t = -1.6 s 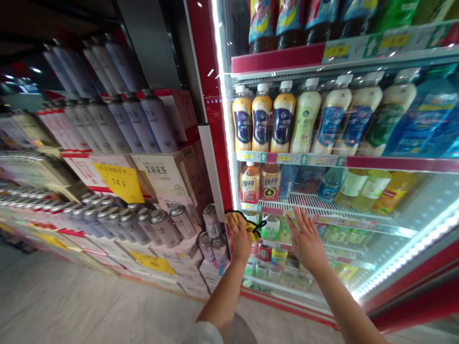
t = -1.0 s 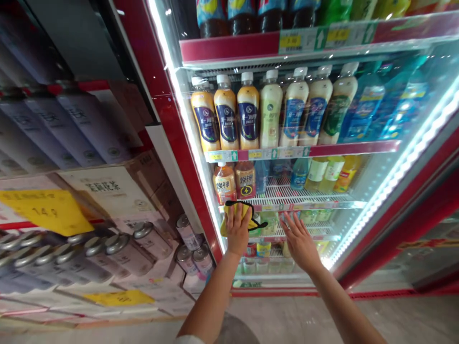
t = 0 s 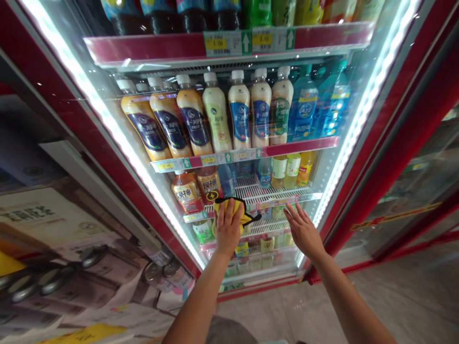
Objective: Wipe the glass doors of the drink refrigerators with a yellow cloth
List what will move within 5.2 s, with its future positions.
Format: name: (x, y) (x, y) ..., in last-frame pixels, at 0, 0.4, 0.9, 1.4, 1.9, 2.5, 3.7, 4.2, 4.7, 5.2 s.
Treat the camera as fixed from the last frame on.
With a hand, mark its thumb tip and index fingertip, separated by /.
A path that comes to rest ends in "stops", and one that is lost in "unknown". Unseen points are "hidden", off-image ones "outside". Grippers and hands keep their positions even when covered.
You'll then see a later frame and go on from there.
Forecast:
yellow cloth with black trim: (231, 213) (242, 224) (273, 213) (292, 213) (306, 206) (332, 184) (319, 219) (322, 209) (306, 212) (289, 218)
left hand: (236, 221)/(243, 206) (243, 226)/(255, 216) (273, 218)/(288, 208) (295, 216)/(309, 209) (310, 210)/(323, 204) (331, 196)/(343, 188) (321, 220)/(333, 218) (322, 215)/(334, 211) (300, 218)/(315, 210) (284, 224)/(299, 214)
right hand: (293, 226)/(281, 210) (308, 221)/(301, 205) (322, 219)/(315, 201) (334, 217)/(331, 198) (342, 217)/(337, 199) (349, 224)/(344, 204) (355, 240)/(347, 222) (352, 224)/(347, 207) (342, 222)/(338, 207) (337, 224)/(334, 209)

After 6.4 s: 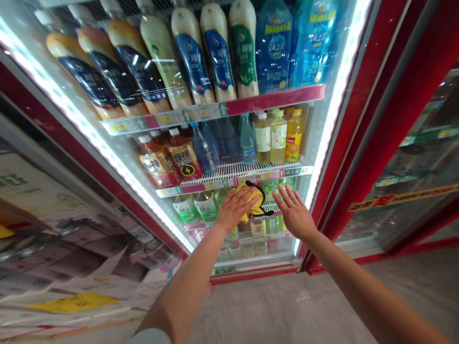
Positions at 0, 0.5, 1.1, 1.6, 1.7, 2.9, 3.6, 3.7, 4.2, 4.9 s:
yellow cloth with black trim: (247, 201) (229, 205) (205, 216) (191, 220) (194, 217) (159, 231) (168, 236) (174, 240) (171, 236) (203, 226)
left hand: (241, 205)/(256, 200) (224, 212)/(238, 205) (202, 220)/(213, 210) (189, 225)/(195, 210) (192, 223)/(199, 209) (161, 233)/(152, 215) (171, 240)/(153, 226) (174, 242)/(155, 229) (174, 238)/(154, 225) (204, 232)/(200, 214)
right hand: (286, 209)/(272, 192) (283, 211)/(272, 194) (246, 216)/(234, 204) (238, 222)/(226, 210) (231, 225)/(218, 214) (226, 221)/(207, 210) (227, 221)/(210, 209) (228, 221)/(211, 210) (229, 222)/(211, 212) (242, 223)/(229, 214)

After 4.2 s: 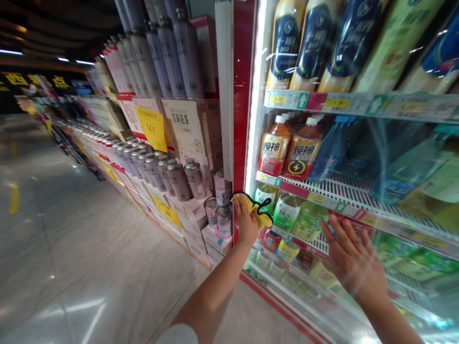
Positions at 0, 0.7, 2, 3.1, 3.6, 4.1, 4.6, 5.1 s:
yellow cloth with black trim: (251, 211) (286, 225) (283, 212) (342, 235) (378, 252) (430, 276) outside (452, 298)
left hand: (251, 215)/(244, 193) (281, 231)/(292, 212) (281, 217)/(295, 205) (348, 239)/(371, 233) (382, 256)/(419, 261) (436, 282)/outside outside (394, 271)/(436, 271)
right hand: (330, 248)/(325, 225) (348, 262)/(345, 241) (354, 265)/(349, 253) (435, 295)/(412, 272) outside outside outside (433, 291)/outside

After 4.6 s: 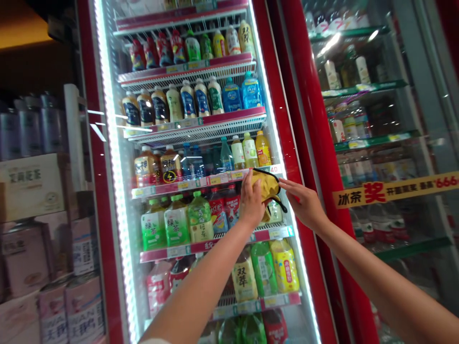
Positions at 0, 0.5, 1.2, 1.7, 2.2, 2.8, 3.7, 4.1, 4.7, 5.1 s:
yellow cloth with black trim: (263, 190) (255, 199) (289, 198) (300, 194) (303, 197) (286, 209) (249, 216) (235, 217) (227, 233) (206, 234)
left hand: (267, 196)/(263, 176) (231, 206)/(235, 186) (240, 213)/(242, 195) (253, 221)/(257, 202) (249, 230)/(251, 211) (234, 231)/(236, 212) (200, 235)/(196, 219) (199, 237)/(194, 221) (195, 242)/(185, 225) (169, 251)/(154, 234)
right hand: (287, 191)/(275, 184) (249, 202)/(248, 186) (273, 201)/(262, 188) (287, 196)/(275, 185) (291, 201)/(281, 187) (273, 210)/(263, 198) (235, 223)/(224, 216) (221, 220)/(212, 211) (213, 239)/(201, 232) (193, 244)/(180, 234)

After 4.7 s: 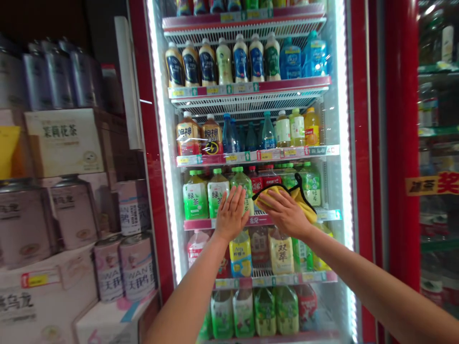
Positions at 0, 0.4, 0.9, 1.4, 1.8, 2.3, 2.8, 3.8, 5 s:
yellow cloth with black trim: (286, 204) (262, 203) (250, 205) (233, 202) (215, 201) (207, 207) (191, 203) (188, 207) (230, 208)
left hand: (247, 211)/(244, 191) (219, 217)/(211, 197) (206, 228)/(197, 206) (197, 236)/(188, 212) (187, 241)/(176, 218) (180, 248)/(170, 225) (176, 255)/(168, 233) (158, 277)/(151, 252) (196, 248)/(192, 225)
right hand: (269, 209)/(256, 201) (246, 212)/(234, 201) (232, 215)/(218, 206) (213, 213)/(201, 206) (196, 211)/(184, 204) (185, 220)/(172, 215) (169, 215)/(155, 212) (167, 225)/(154, 222) (217, 224)/(200, 213)

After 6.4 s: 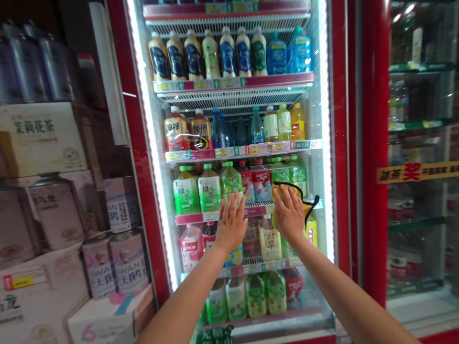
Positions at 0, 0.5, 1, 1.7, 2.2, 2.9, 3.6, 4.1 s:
yellow cloth with black trim: (293, 207) (305, 211) (314, 207) (337, 200) (337, 207) (334, 210) (338, 218) (322, 215)
left hand: (245, 219)/(244, 198) (266, 214)/(270, 194) (267, 214)/(270, 196) (291, 224)/(298, 206) (302, 223)/(307, 204) (303, 230)/(307, 211) (287, 240)/(291, 220) (278, 242)/(280, 223)
right hand: (275, 206)/(269, 190) (290, 208)/(283, 192) (302, 205)/(296, 189) (327, 198)/(323, 180) (328, 202)/(321, 187) (323, 212)/(319, 198) (324, 218)/(318, 204) (310, 217)/(305, 202)

